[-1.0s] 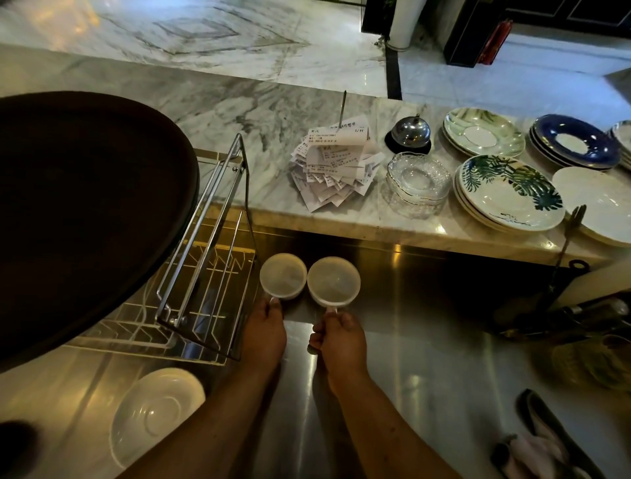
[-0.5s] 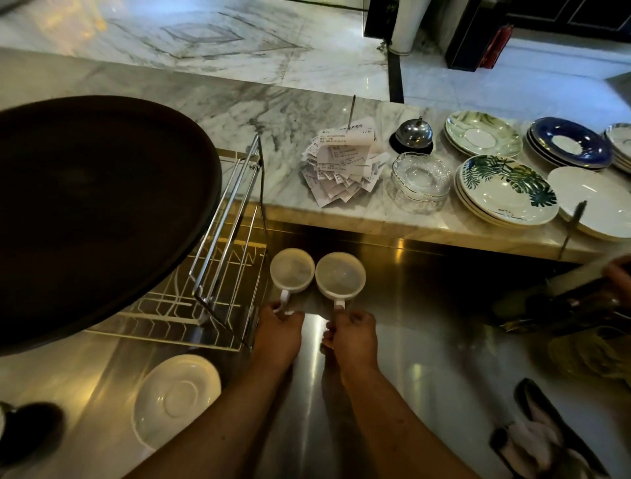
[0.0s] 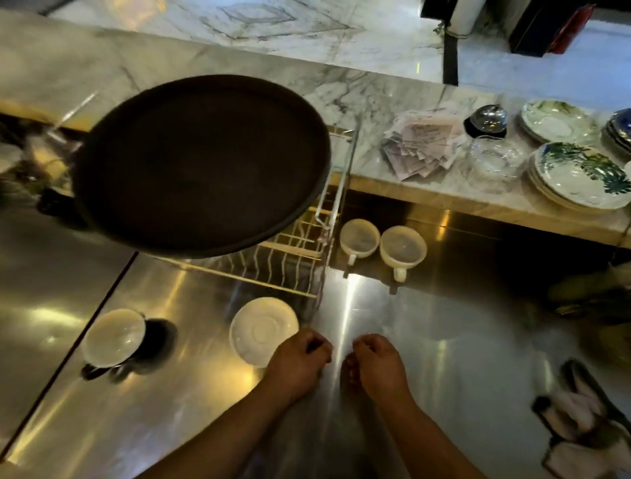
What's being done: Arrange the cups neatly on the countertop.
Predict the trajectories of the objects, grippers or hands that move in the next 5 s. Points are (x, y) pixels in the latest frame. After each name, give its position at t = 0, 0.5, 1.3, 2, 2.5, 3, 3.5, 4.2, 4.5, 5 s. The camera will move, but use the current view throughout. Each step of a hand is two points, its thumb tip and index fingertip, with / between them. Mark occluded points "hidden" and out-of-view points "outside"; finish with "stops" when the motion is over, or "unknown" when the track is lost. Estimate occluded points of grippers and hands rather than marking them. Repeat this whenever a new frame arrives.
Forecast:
black cup with white interior: (114, 340) (114, 340) (117, 339) (231, 346) (326, 352) (416, 330) (455, 288) (451, 264) stops
white saucer: (263, 331) (261, 333) (261, 330) (320, 345) (394, 355) (474, 350) (504, 312) (498, 287) (494, 282) (487, 281)
left hand: (329, 344)/(328, 351) (122, 378)/(121, 395) (100, 374)/(112, 380) (213, 387)/(225, 395) (309, 390)/(317, 399) (398, 361)/(405, 373) (443, 313)/(449, 318) (446, 288)/(450, 291) (444, 285)/(450, 285) (442, 283)/(449, 290)
right hand: (356, 342)/(351, 345) (285, 342)/(283, 350) (285, 342)/(281, 341) (346, 367)/(343, 359) (421, 384)/(419, 379) (496, 381)/(495, 377) (520, 340)/(520, 335) (510, 311)/(509, 306) (503, 304)/(506, 300) (494, 304)/(495, 300)

